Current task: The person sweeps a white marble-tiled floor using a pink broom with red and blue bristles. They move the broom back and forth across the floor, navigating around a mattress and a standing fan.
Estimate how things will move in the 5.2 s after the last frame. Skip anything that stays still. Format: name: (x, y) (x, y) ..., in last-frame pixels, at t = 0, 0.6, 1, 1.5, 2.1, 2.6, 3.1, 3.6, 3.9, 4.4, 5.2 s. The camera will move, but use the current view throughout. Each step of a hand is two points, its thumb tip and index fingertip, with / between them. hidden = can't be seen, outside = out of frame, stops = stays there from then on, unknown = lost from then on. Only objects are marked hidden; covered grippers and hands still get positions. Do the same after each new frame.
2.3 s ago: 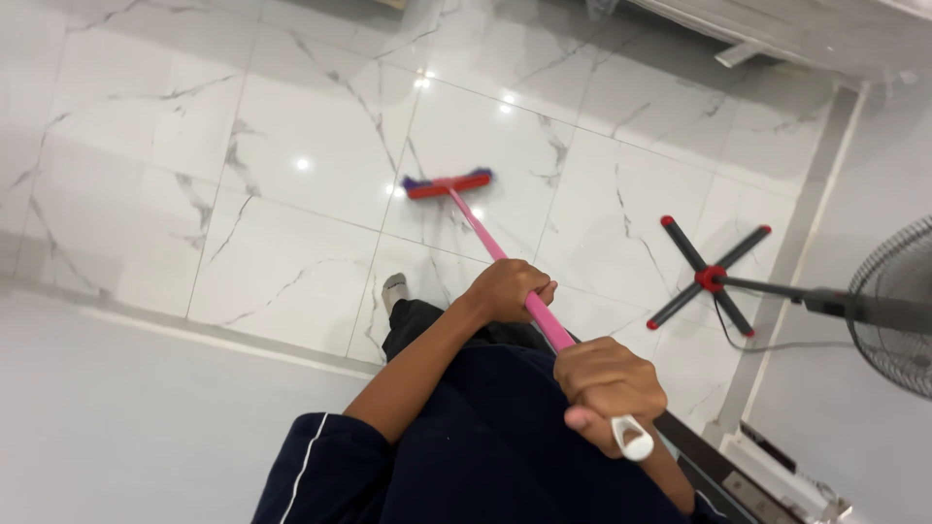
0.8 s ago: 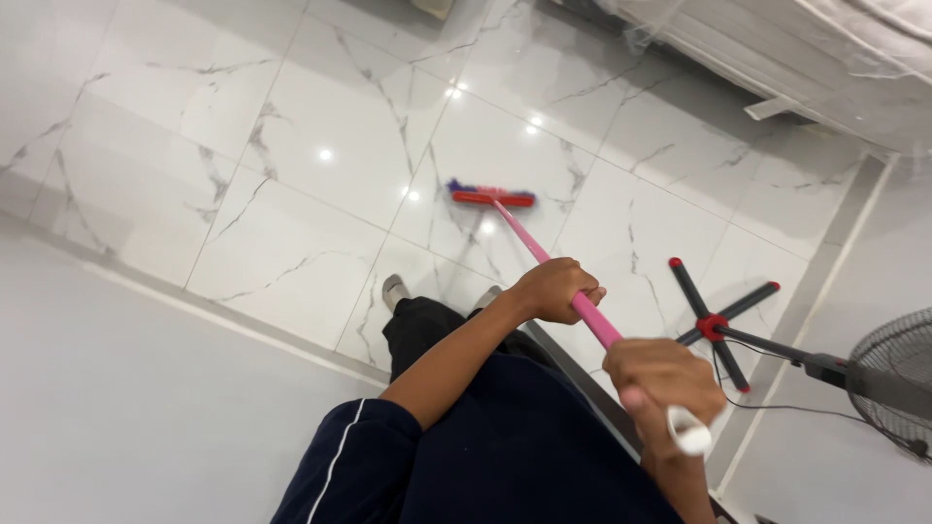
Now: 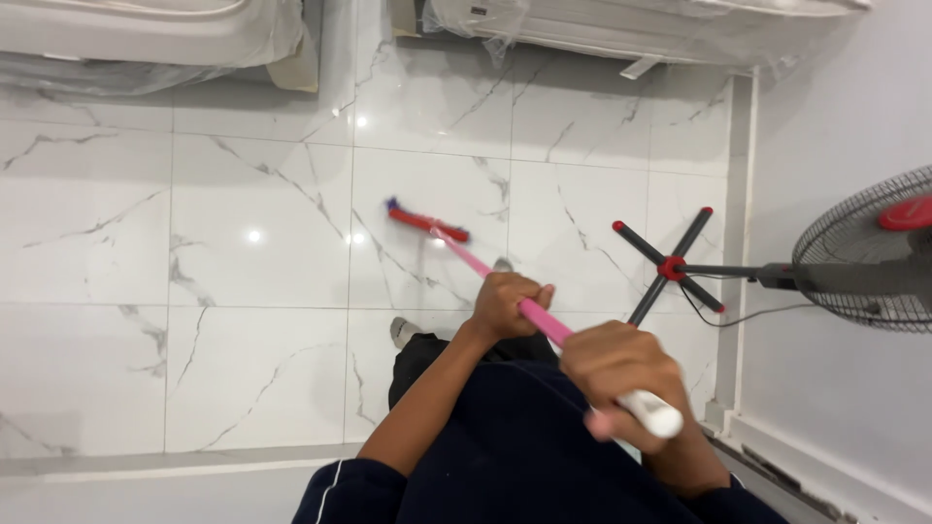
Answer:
pink broom with red and blue head: (475, 263) (533, 120) (524, 194) (498, 236) (548, 267) (524, 281) (533, 282) (504, 243) (475, 267) (538, 133) (661, 61)
left hand: (547, 280)/(520, 302) (565, 168)/(549, 172) (589, 216)/(566, 239) (549, 260)/(524, 278) (594, 302)/(562, 314) (597, 319)/(564, 334) (589, 310)/(559, 324) (563, 277)/(539, 299) (537, 288)/(514, 307) (580, 177)/(559, 199) (679, 122)/(659, 141)
right hand: (569, 391)/(609, 390) (554, 227)/(584, 223) (656, 252)/(686, 270) (527, 331)/(563, 343) (568, 423)/(608, 410) (694, 442)/(701, 430) (596, 423)/(629, 411) (576, 440)/(625, 410) (545, 406)/(603, 392) (605, 287)/(652, 263) (748, 202)/(773, 180)

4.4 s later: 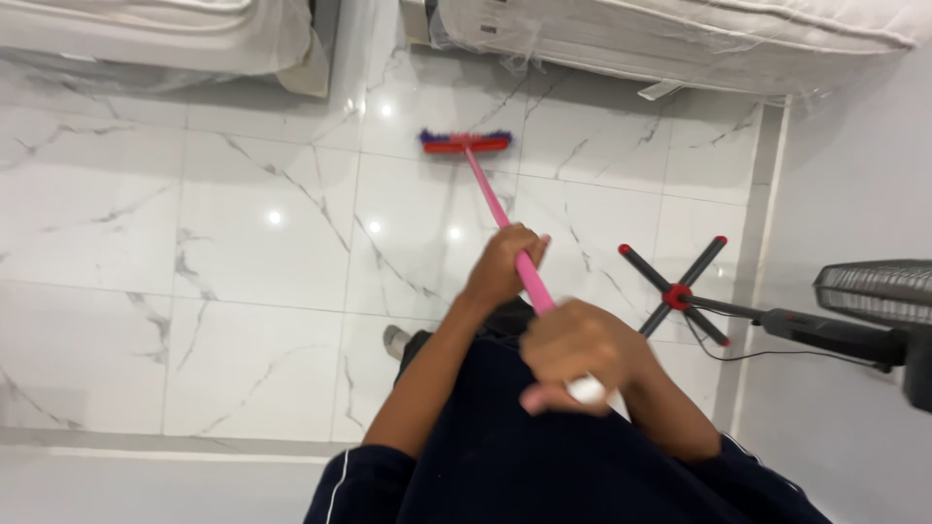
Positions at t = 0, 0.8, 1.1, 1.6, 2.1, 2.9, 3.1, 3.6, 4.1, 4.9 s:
pink broom with red and blue head: (499, 214) (646, 135) (643, 135) (557, 186) (414, 297) (319, 394) (324, 384) (393, 361) (445, 318) (516, 273)
left hand: (552, 247)/(530, 266) (667, 190)/(644, 208) (662, 190)/(638, 204) (612, 219)/(592, 240) (487, 299)/(472, 319) (416, 392)/(401, 414) (418, 382)/(403, 407) (472, 367)/(455, 388) (509, 323)/(501, 348) (565, 309)/(550, 318)
right hand: (529, 411)/(584, 386) (704, 318)/(731, 300) (651, 233)/(692, 239) (734, 301)/(762, 274) (466, 419)/(525, 420) outside outside outside/(497, 523) (582, 436)/(614, 413) (623, 410)/(661, 404)

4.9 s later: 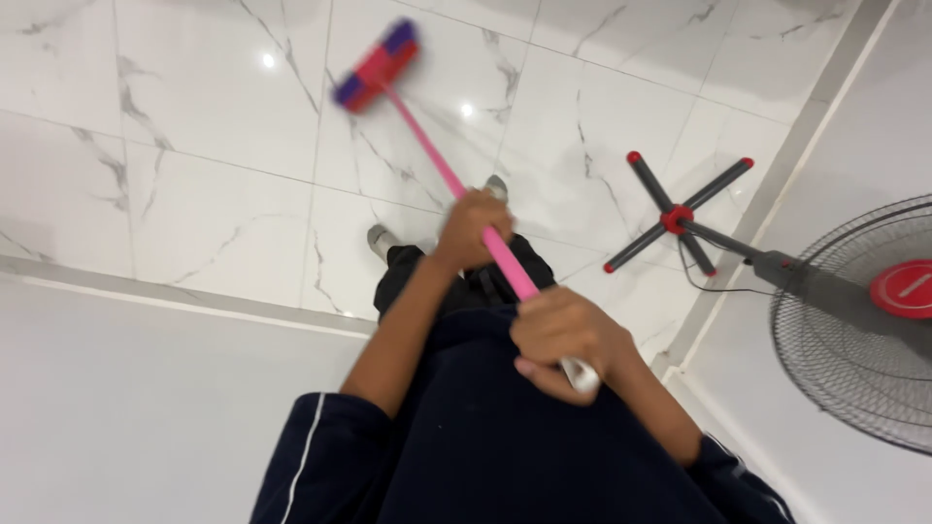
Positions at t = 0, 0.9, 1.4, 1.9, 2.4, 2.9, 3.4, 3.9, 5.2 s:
pink broom with red and blue head: (450, 178) (301, 306) (329, 259) (409, 309) (233, 279) (376, 374) (413, 315) (446, 303) (512, 139)
left hand: (515, 225)/(495, 234) (385, 332)/(362, 342) (397, 317)/(379, 318) (440, 384)/(429, 372) (337, 315)/(316, 321) (442, 393)/(419, 389) (457, 340)/(439, 341) (439, 374)/(444, 372) (454, 189)/(455, 184)
right hand: (524, 365)/(568, 365) outside outside outside (300, 514)/(308, 511) outside outside outside (397, 269)/(399, 267)

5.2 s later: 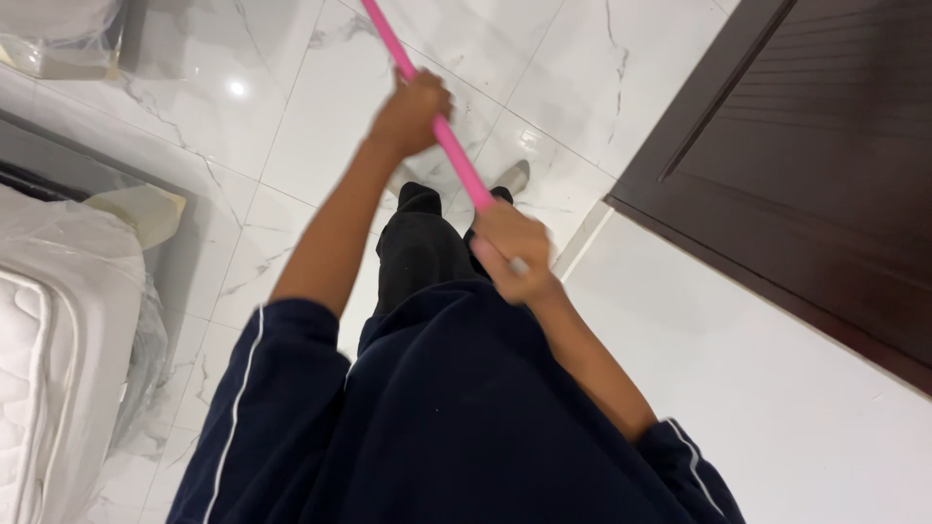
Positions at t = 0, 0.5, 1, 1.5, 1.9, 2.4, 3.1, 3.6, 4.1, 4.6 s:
pink broom with red and blue head: (405, 67) (573, 187) (589, 247) (625, 219) (473, 109) (468, 57) outside outside outside outside
left hand: (451, 139)/(445, 136) (598, 242)/(595, 237) (656, 236)/(641, 245) (657, 217)/(636, 236) (527, 152)/(514, 159) (501, 163)/(505, 158) outside (492, 117)/(483, 106) outside (410, 86)/(412, 77)
right hand: (490, 247)/(490, 243) (741, 370)/(719, 412) (930, 439)/(923, 424) (761, 430)/(823, 424) (656, 323)/(649, 319) (580, 217)/(559, 283) outside/(399, 30) (549, 25)/(521, 112) outside/(185, 46) outside/(333, 80)

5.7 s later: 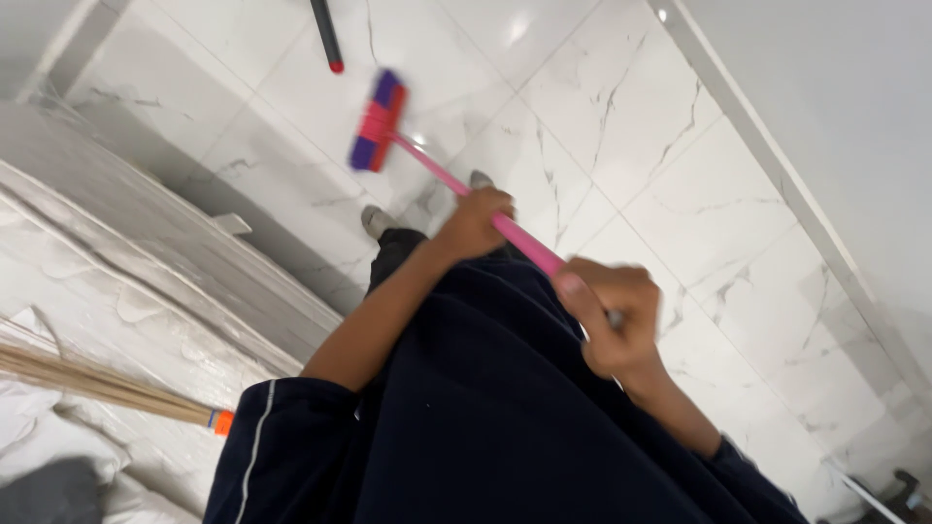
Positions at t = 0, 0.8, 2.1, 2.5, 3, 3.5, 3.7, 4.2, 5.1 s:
pink broom with red and blue head: (457, 186) (400, 175) (596, 146) (540, 182) (333, 245) (487, 194) (509, 202) (238, 208) (423, 231)
left hand: (507, 223)/(502, 219) (468, 199)/(462, 198) (620, 203)/(616, 200) (620, 241)/(612, 234) (410, 227)/(406, 224) (568, 199)/(559, 203) (600, 220)/(590, 214) (362, 205)/(352, 203) (506, 264)/(480, 277)
right hand: (558, 282)/(580, 322) (545, 256)/(572, 272) (786, 241)/(785, 298) (803, 337)/(827, 349) (417, 265)/(448, 254) (559, 276)/(612, 283) (574, 287)/(636, 301) (321, 273)/(361, 271) (433, 393)/(471, 424)

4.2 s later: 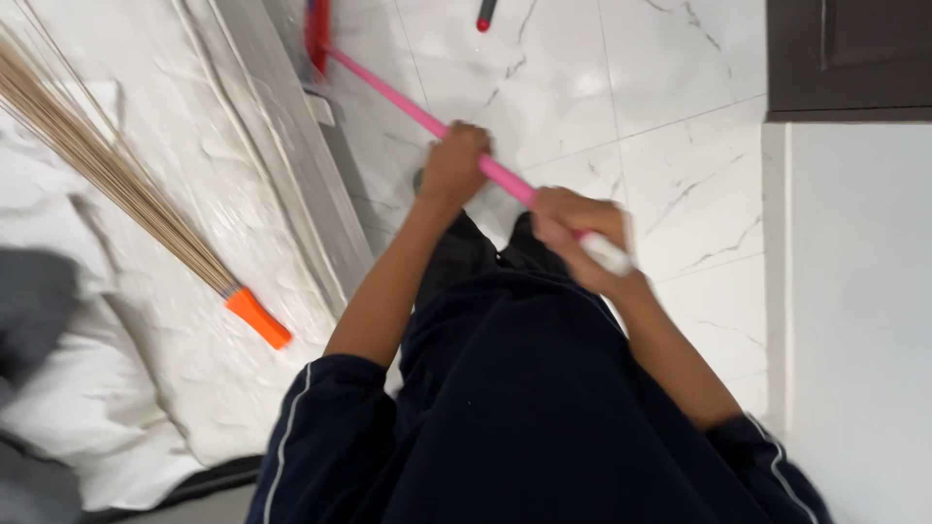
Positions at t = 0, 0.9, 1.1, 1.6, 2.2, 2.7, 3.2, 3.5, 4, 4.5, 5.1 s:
pink broom with red and blue head: (433, 125) (612, 244) (583, 247) (624, 269) (561, 209) (363, 60) (580, 167) (581, 204) (643, 237) (567, 161) (444, 40)
left hand: (505, 178)/(496, 171) (634, 304)/(603, 303) (611, 310)/(588, 311) (615, 312)/(612, 305) (568, 289)/(560, 282) (406, 140)/(404, 135) (586, 257)/(573, 250) (597, 280)/(592, 276) (631, 291)/(628, 288) (588, 243)/(584, 236) (497, 158)/(490, 142)
right hand: (552, 241)/(568, 254) (620, 403)/(648, 448) (681, 468)/(704, 494) (690, 415)/(696, 441) (645, 416)/(669, 453) (398, 170)/(427, 193) (592, 291)/(600, 334) (731, 447)/(711, 455) (774, 391)/(734, 417) (737, 384)/(704, 410) (481, 87)/(480, 146)

